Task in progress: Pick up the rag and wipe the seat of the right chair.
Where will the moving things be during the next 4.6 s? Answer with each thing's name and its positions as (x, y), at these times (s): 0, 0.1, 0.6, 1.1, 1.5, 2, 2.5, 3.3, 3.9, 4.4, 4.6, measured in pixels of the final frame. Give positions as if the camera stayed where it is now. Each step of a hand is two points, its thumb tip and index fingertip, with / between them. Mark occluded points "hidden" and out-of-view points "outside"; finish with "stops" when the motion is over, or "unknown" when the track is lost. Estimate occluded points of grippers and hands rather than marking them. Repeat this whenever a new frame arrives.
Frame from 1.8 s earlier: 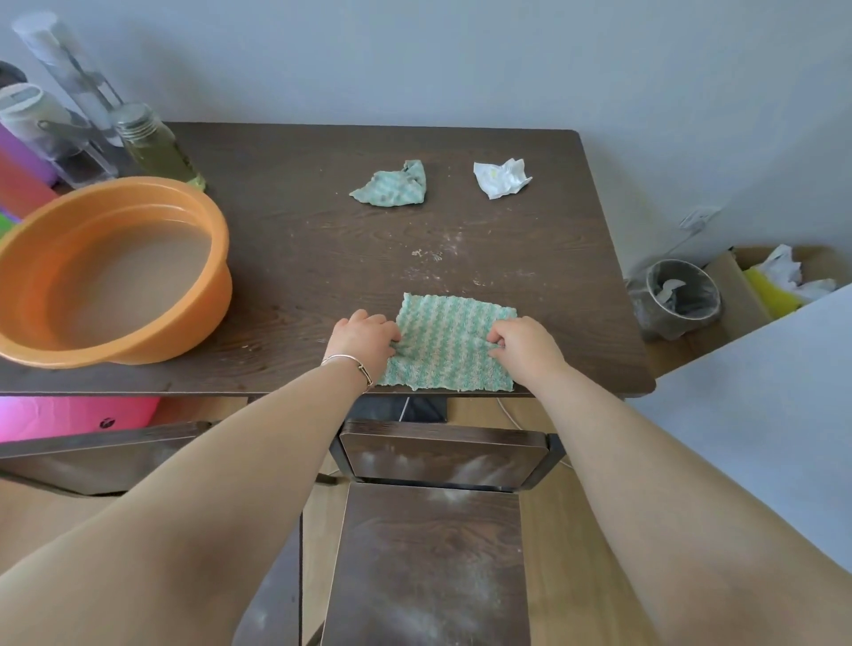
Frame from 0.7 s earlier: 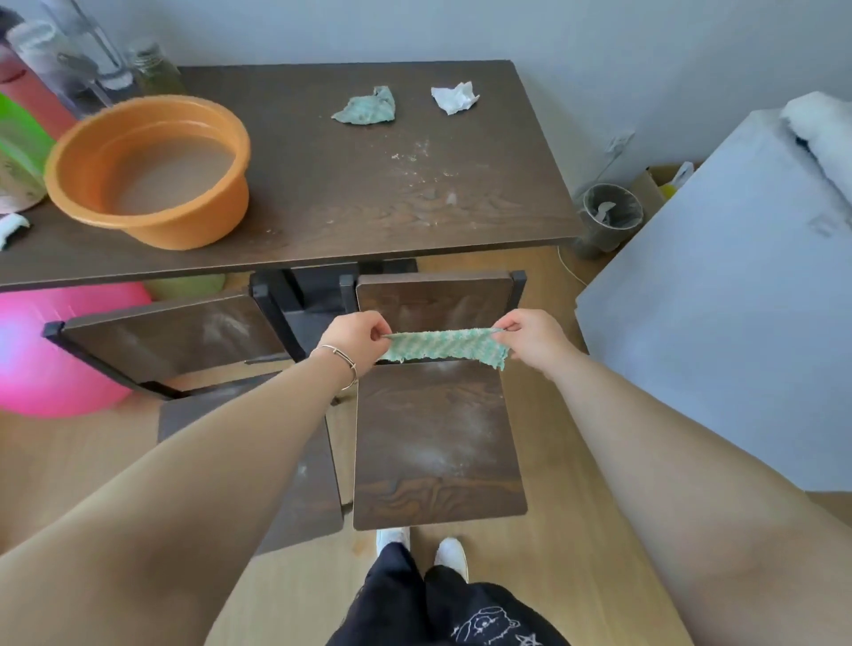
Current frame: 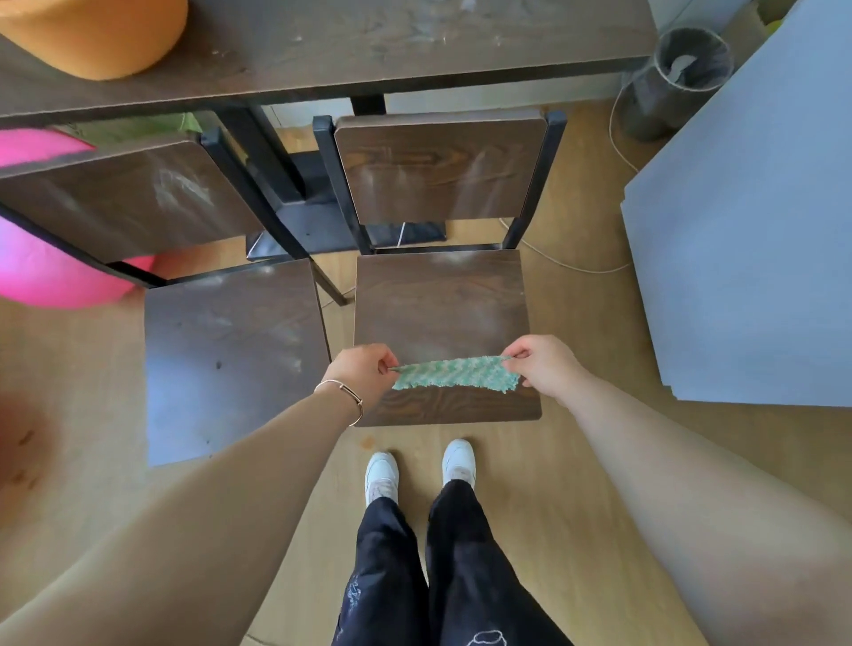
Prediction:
green and white striped rag: (455, 374) (455, 379) (451, 352) (451, 337) (426, 335) (413, 335) (385, 298) (361, 334) (361, 424) (379, 274) (381, 263)
left hand: (391, 370)/(394, 369) (393, 376)/(395, 375) (398, 347)/(404, 346) (396, 343)/(394, 321) (384, 355)/(373, 330) (367, 358)/(355, 332) (344, 347)/(333, 322) (338, 377)/(325, 351) (332, 410)/(319, 386) (348, 334)/(335, 313) (351, 321)/(337, 299)
right hand: (505, 364)/(503, 361) (500, 368)/(497, 367) (485, 336)/(483, 337) (490, 328)/(499, 330) (442, 324)/(445, 325) (413, 347)/(410, 328) (383, 293)/(385, 288) (361, 331)/(360, 324) (365, 425)/(359, 419) (383, 262)/(385, 256) (383, 248)/(387, 243)

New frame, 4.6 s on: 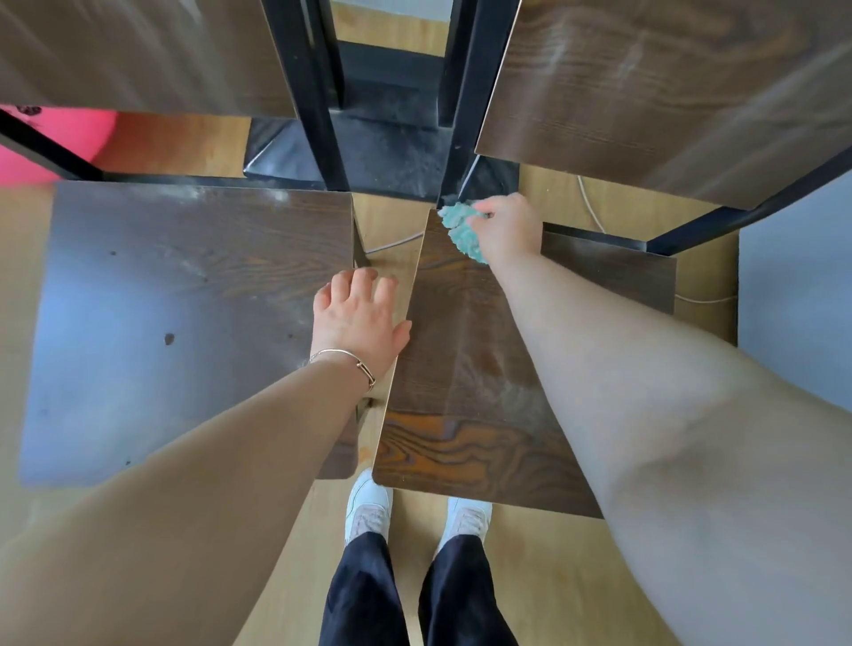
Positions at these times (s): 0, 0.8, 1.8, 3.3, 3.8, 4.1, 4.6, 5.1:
green and white striped rag: (465, 230) (437, 404) (505, 243) (557, 267) (539, 286) (522, 398) (501, 499) (574, 310)
left hand: (408, 317)/(389, 275) (399, 421)/(385, 380) (432, 340)/(414, 306) (481, 341)/(465, 302) (502, 337)/(486, 300) (488, 423)/(473, 382) (477, 482)/(462, 436) (521, 371)/(503, 329)
right hand: (476, 207)/(481, 199) (446, 413)/(438, 400) (510, 225)/(517, 229) (561, 247)/(567, 255) (545, 274)/(551, 271) (528, 391)/(541, 398) (511, 506)/(524, 518) (581, 295)/(585, 299)

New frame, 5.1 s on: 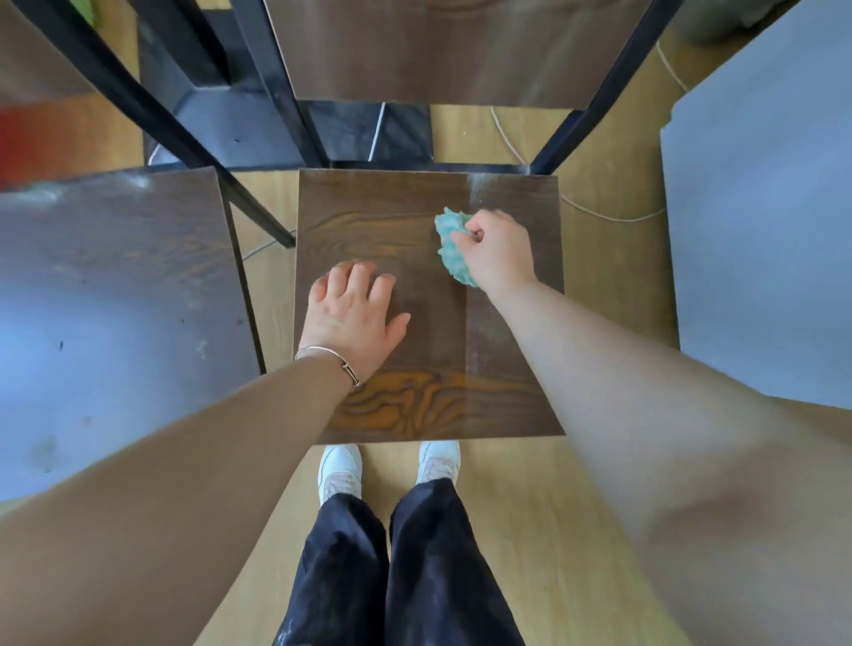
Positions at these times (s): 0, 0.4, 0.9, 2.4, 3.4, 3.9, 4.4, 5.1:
green and white striped rag: (455, 245) (466, 196) (459, 339) (505, 214) (507, 341) (527, 192) (536, 303) (536, 384)
left hand: (402, 312)/(383, 276) (414, 277)/(397, 244) (424, 356)/(409, 319) (454, 298)/(438, 264) (451, 364)/(436, 330) (492, 249)/(476, 214) (486, 324)/(471, 287) (481, 345)/(468, 305)
right hand: (457, 229)/(465, 233) (466, 175)/(474, 176) (463, 328)/(474, 336) (510, 192)/(519, 196) (511, 333)/(521, 341) (537, 178)/(541, 187) (549, 296)/(554, 302) (549, 374)/(550, 382)

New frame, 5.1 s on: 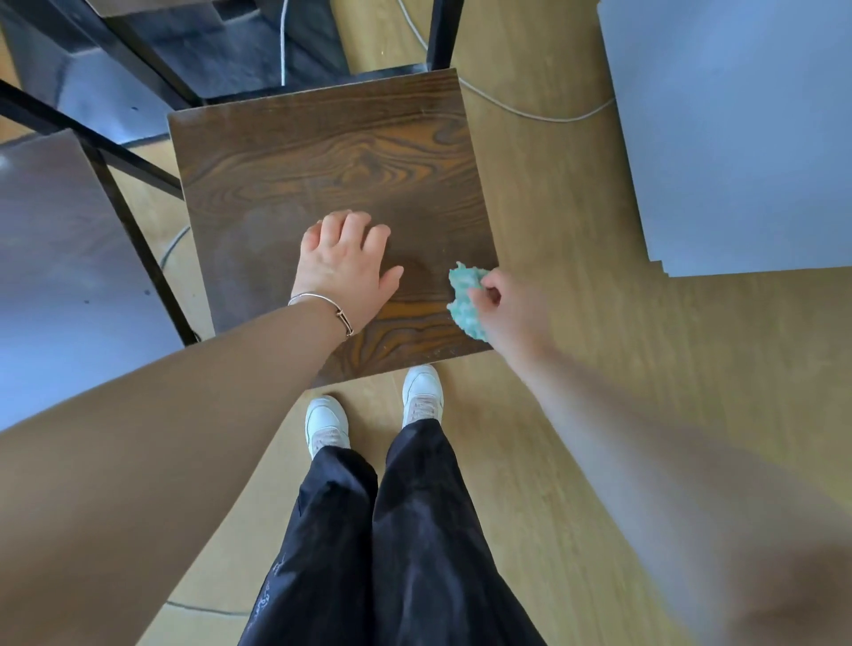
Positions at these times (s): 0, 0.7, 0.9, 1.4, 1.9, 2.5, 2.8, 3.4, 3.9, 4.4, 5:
green and white striped rag: (467, 300) (414, 134) (422, 225) (436, 347) (466, 336) (331, 362) (271, 378) (211, 375) (348, 281) (356, 280) (356, 271)
left hand: (396, 268)/(377, 229) (363, 206)/(339, 173) (379, 236)/(356, 201) (390, 291)/(373, 254) (336, 307)/(318, 270) (207, 335)/(185, 304) (163, 352)/(142, 324) (151, 334)/(124, 306) (259, 273)/(236, 241) (279, 294)/(257, 264) (304, 305)/(281, 274)
right hand: (478, 286)/(481, 295) (425, 115)/(430, 122) (435, 217)/(440, 222) (448, 342)/(452, 347) (479, 327)/(480, 336) (343, 356)/(347, 363) (283, 374)/(286, 380) (210, 363)/(223, 368) (344, 269)/(354, 265) (362, 283)/(362, 285) (333, 293)/(350, 281)

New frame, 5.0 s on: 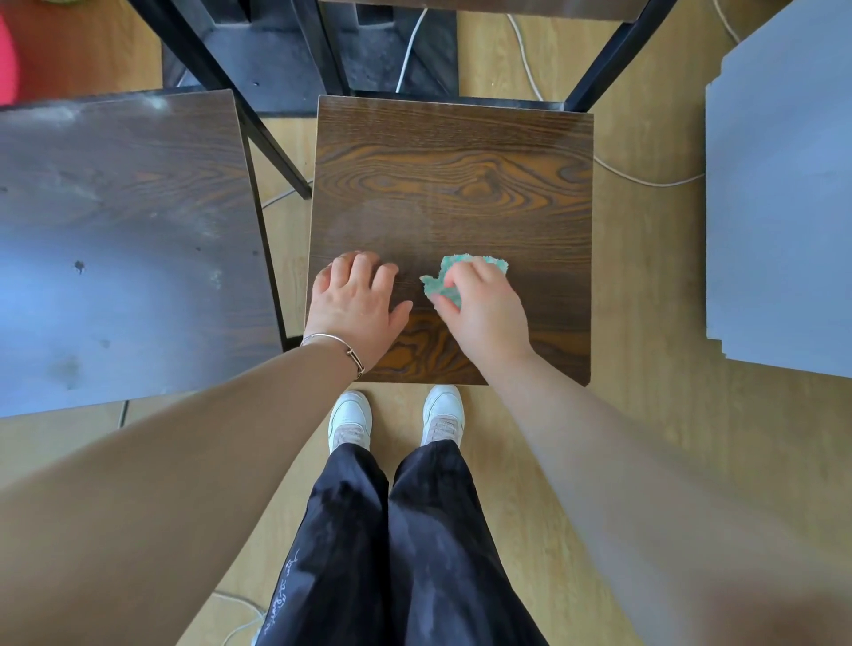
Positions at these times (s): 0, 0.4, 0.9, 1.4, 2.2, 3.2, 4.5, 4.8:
green and white striped rag: (462, 280) (466, 278) (483, 280) (505, 275) (517, 189) (457, 264) (338, 110) (326, 129)
left hand: (404, 300)/(387, 266) (398, 293)/(381, 260) (427, 288)/(412, 255) (454, 283)/(445, 248) (438, 202)/(446, 185) (399, 273)/(382, 236) (301, 224)/(280, 191) (277, 219)/(257, 182)
right hand: (434, 296)/(453, 288) (435, 284)/(439, 290) (541, 251)/(535, 252) (577, 248)/(578, 238) (584, 191)/(592, 181) (468, 263)/(469, 248) (330, 103)/(340, 92) (323, 122)/(334, 114)

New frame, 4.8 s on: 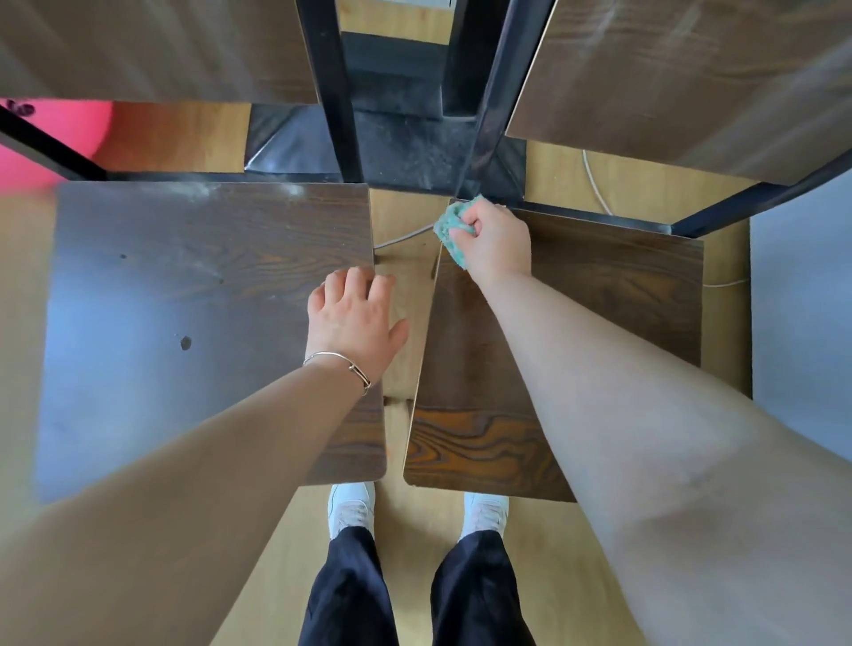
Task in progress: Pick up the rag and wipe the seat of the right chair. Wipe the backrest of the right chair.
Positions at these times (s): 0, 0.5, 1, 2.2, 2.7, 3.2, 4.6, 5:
green and white striped rag: (455, 230) (433, 394) (643, 368) (592, 431) (624, 460) (441, 454) (503, 54) (547, 21)
left hand: (403, 316)/(385, 276) (400, 375)/(388, 334) (456, 371)/(440, 331) (444, 403)/(427, 366) (419, 401)/(403, 363) (369, 404)/(350, 368) (427, 64)/(388, 5) (454, 72)/(415, 10)
right hand: (455, 225)/(465, 218) (434, 407)/(437, 402) (647, 363)/(659, 353) (593, 450)/(592, 441) (629, 475)/(632, 463) (441, 474)/(439, 465) (484, 100)/(494, 76) (549, 65)/(547, 61)

